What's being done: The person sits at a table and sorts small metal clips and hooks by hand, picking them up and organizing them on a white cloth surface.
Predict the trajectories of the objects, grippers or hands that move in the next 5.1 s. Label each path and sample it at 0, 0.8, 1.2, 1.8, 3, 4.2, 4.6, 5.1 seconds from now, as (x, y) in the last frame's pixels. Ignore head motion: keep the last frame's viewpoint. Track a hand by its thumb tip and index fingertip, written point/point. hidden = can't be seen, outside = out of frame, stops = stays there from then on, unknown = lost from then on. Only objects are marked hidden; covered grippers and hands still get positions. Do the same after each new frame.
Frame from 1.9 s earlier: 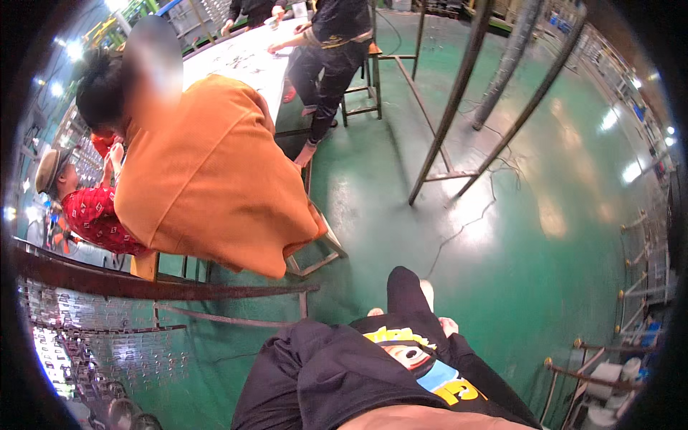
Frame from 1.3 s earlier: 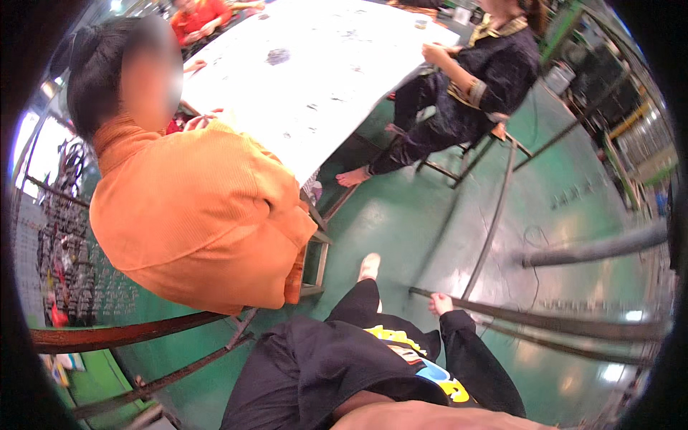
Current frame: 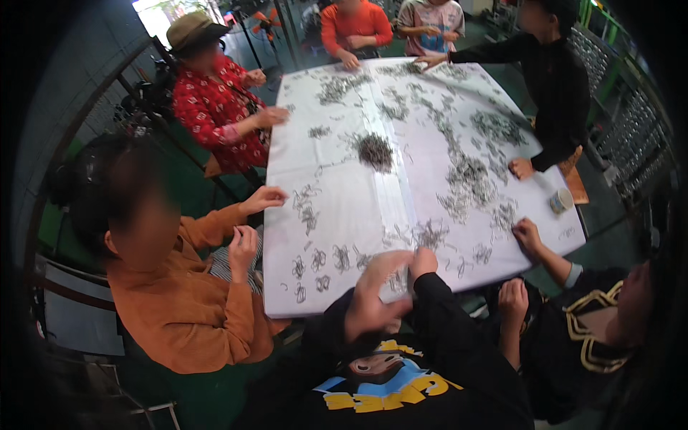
thin metal wire hook: hidden (415, 236) (402, 226) (425, 361) (459, 408) hidden outside outside
left hand: (397, 298)/(393, 260) (364, 260)/(360, 251) (365, 261)/(364, 257) (354, 232)/(352, 233) (440, 393)/(441, 391) outside outside/(420, 429) outside
right hand: (411, 254)/(413, 254) (414, 240)/(414, 243) (408, 232)/(410, 233) (433, 357)/(430, 359) (457, 412)/(459, 413) outside outside outside

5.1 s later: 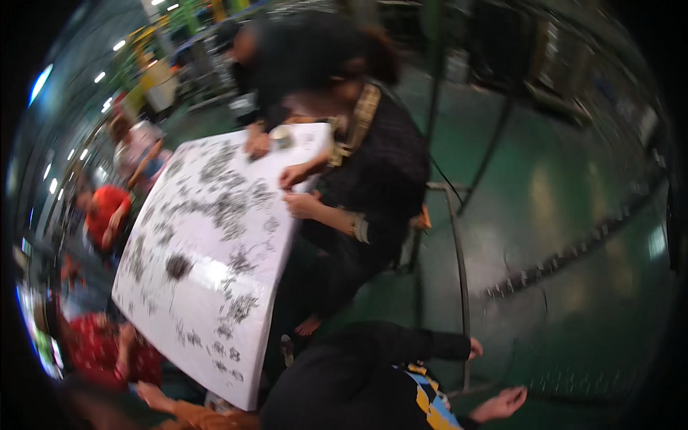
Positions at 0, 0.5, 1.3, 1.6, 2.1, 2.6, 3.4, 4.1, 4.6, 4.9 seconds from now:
thin metal wire hook: (520, 391) (515, 400) (532, 373) (530, 371) hidden hidden hidden hidden hidden hidden
left hand: (473, 358)/(478, 356) (513, 378)/(521, 374) (530, 372)/(535, 370) (526, 368)/(532, 366) (402, 335)/(404, 329) (346, 334)/(333, 307) (334, 353)/(342, 352) (257, 315)/(253, 318) (251, 318)/(244, 318) (252, 313)/(246, 312)
right hand: (518, 389)/(523, 387) (513, 402)/(514, 400) (530, 373)/(529, 370) (525, 371)/(525, 370) (483, 373)/(479, 374) (406, 329)/(405, 333) (387, 336)/(391, 334) (339, 313)/(341, 313) (298, 202)/(293, 206) (307, 200)/(307, 198)

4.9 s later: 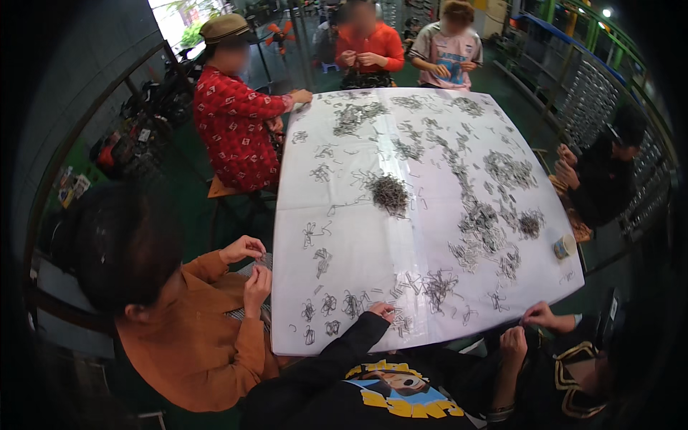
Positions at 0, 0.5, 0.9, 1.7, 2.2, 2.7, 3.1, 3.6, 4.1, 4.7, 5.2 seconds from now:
left hand: (394, 317)/(392, 310) (384, 318)/(385, 315) (383, 321)/(383, 316) (386, 316)/(382, 304) (397, 341)/(393, 329) (395, 342)/(390, 333) (391, 310)/(389, 298) (397, 297)/(396, 288) (407, 273)/(406, 264) (391, 192)/(406, 198) (407, 159)/(419, 164)
right hand: (525, 330)/(527, 330) (515, 334)/(518, 336) (448, 375)/(450, 375) (402, 304)/(407, 295) (431, 310)/(431, 305) (428, 301)/(430, 294) (429, 293)/(431, 288) (420, 290)/(422, 291) (406, 308)/(406, 293) (390, 319)/(396, 317) (384, 357)/(383, 352)

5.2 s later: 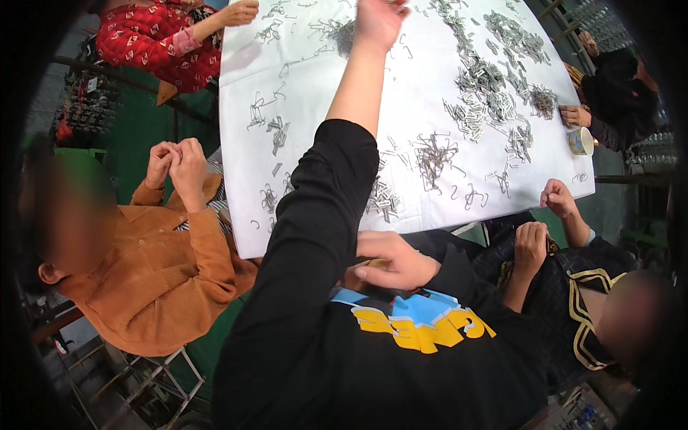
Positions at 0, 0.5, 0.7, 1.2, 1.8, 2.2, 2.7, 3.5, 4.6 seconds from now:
dark metal wire hook: hidden hidden (415, 159) (410, 159) (401, 176) (402, 179) (418, 187) (395, 183) (386, 162)
small bunch of silver metal clips: hidden hidden hidden (385, 164) (395, 181) (396, 186) (410, 187) (393, 177) (369, 166)
left hand: outside (386, 184)/(388, 176) (390, 189)/(393, 179) (384, 169)/(383, 162) (390, 189)/(388, 183) (391, 195)/(389, 187) (378, 167)/(381, 161) (390, 181)/(391, 177) (365, 169)/(367, 165)
right hand: (361, 267)/(360, 258) (422, 174)/(424, 173) (420, 159)/(422, 159) (415, 159)/(416, 163) (405, 164)/(406, 172) (406, 170)/(410, 176) (414, 187)/(421, 190) (393, 192)/(397, 190) (391, 165)/(392, 168)

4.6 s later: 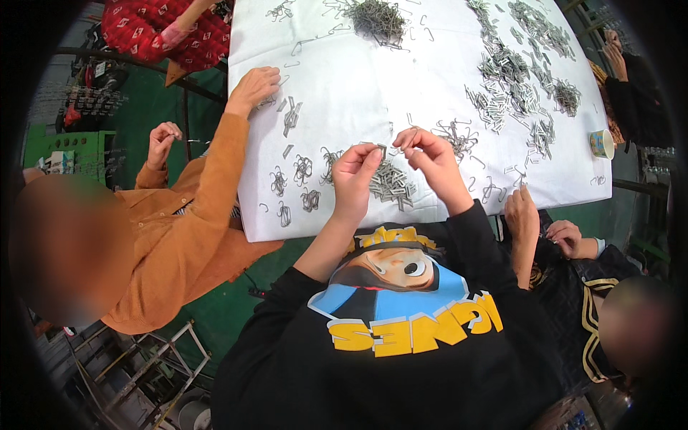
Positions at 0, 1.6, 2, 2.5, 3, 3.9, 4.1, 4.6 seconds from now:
dark metal wire hook: (400, 147) (427, 154) (410, 168) hidden hidden hidden hidden hidden
small bunch of silver metal clips: (382, 152) (388, 144) (407, 159) (412, 171) (406, 177) (419, 185) (427, 181) (445, 184)
dark metal wire hook: hidden hidden hidden hidden hidden (437, 193) (454, 193) (458, 186)
left hand: (377, 155)/(379, 150) (382, 146)/(381, 144) (403, 161)/(402, 156) (408, 173)/(407, 171) (398, 177)/(398, 175) (398, 167)/(395, 160) (405, 151)/(408, 142) (419, 132)/(424, 131)
right hand: (405, 150)/(406, 154) (431, 161)/(434, 159) (412, 176)/(416, 172) (418, 180)/(431, 159) (459, 115)/(459, 116) (430, 194)/(437, 190) (449, 194)/(455, 191) (453, 187)/(456, 184)

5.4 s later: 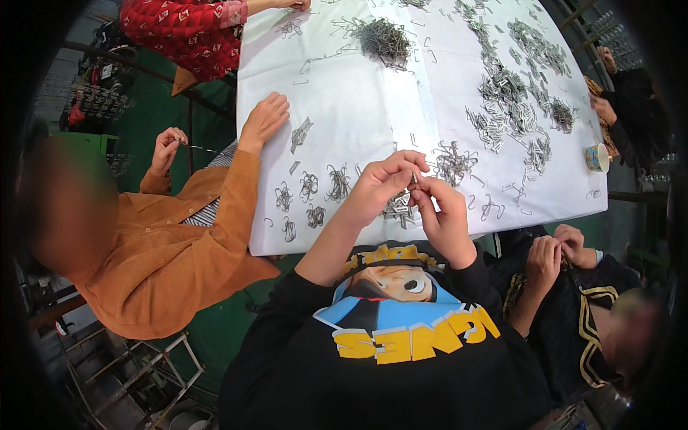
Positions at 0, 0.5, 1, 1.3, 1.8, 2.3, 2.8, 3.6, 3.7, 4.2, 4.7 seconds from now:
small bunch of silver metal clips: (414, 180) (420, 196) (414, 218) (409, 218) (395, 199) (375, 174) (400, 187) (403, 198) (399, 201) (423, 208) (421, 213)
dark metal wire hook: hidden hidden hidden (438, 142) (449, 154) (439, 176) (417, 180) (415, 199) (418, 200) (450, 208) (445, 212)
left hand: (406, 169)/(416, 185) (417, 188)/(417, 202) (412, 215)/(415, 224) (408, 213)/(414, 221) (388, 194)/(402, 207) (365, 173)/(384, 178) (394, 189)/(405, 188) (389, 195)/(402, 195) (394, 194)/(405, 191) (385, 178)/(384, 172) (386, 178)/(381, 174)
right hand: (415, 194)/(412, 186) (414, 202)/(411, 194) (452, 147)/(453, 145) (449, 142)/(449, 143) (449, 146)/(450, 150) (441, 174)/(439, 173) (413, 185)/(412, 181) (414, 199)/(408, 196) (416, 200)/(411, 196) (448, 210)/(451, 201) (440, 214)/(443, 210)

